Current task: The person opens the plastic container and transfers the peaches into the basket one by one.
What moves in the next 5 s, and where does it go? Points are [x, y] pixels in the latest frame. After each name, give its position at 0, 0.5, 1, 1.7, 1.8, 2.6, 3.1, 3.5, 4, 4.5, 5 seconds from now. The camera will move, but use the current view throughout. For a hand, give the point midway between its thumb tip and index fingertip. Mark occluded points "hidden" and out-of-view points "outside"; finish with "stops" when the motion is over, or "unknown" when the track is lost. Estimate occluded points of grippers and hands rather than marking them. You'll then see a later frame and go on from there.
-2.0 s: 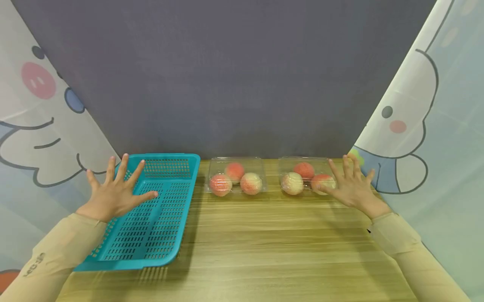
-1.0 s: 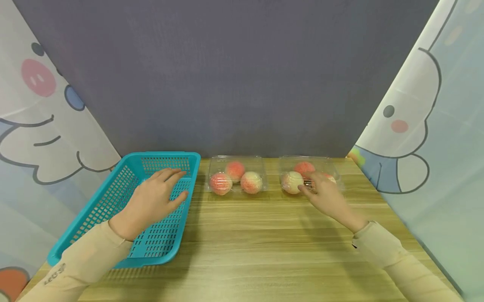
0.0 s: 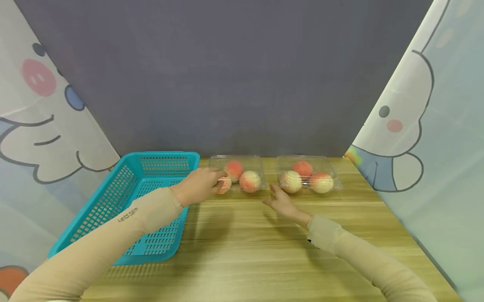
left hand: [222, 183] [244, 182] [245, 182] [251, 181] stops
right hand: [267, 192] [264, 184] [259, 183] stops

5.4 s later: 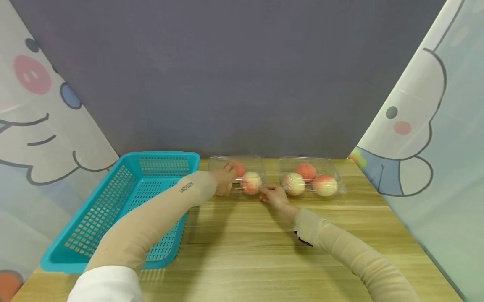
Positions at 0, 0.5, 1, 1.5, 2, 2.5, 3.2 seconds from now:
left hand: [232, 180] [224, 180] [224, 180] [222, 173] [221, 172] unknown

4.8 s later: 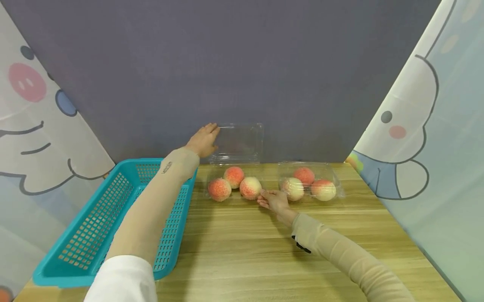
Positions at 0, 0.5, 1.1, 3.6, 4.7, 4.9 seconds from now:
pink and yellow peach: [219, 190] [219, 190] [219, 190] [222, 189] [225, 178] [225, 178]

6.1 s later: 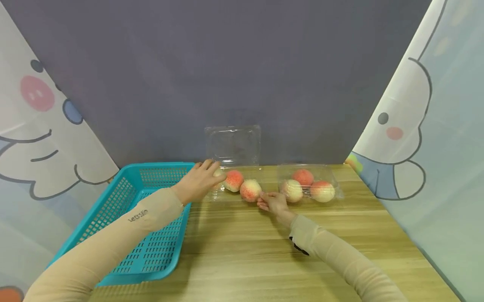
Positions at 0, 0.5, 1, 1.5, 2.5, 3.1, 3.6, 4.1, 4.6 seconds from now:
pink and yellow peach: [215, 177] [183, 176] [161, 181] [152, 188] [149, 190] stops
left hand: [218, 184] [184, 180] [164, 186] [151, 196] [147, 197] [147, 195] [145, 194] stops

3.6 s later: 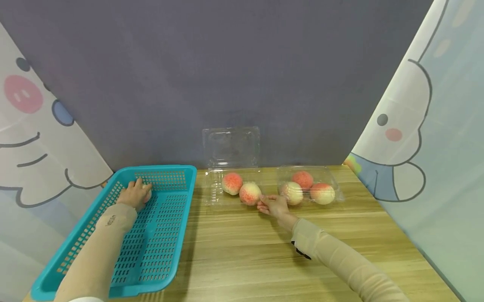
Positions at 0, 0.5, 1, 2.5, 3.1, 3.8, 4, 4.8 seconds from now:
left hand: [141, 197] [141, 197] [142, 195] [170, 180] [208, 180] [231, 181] [231, 181] [241, 184]

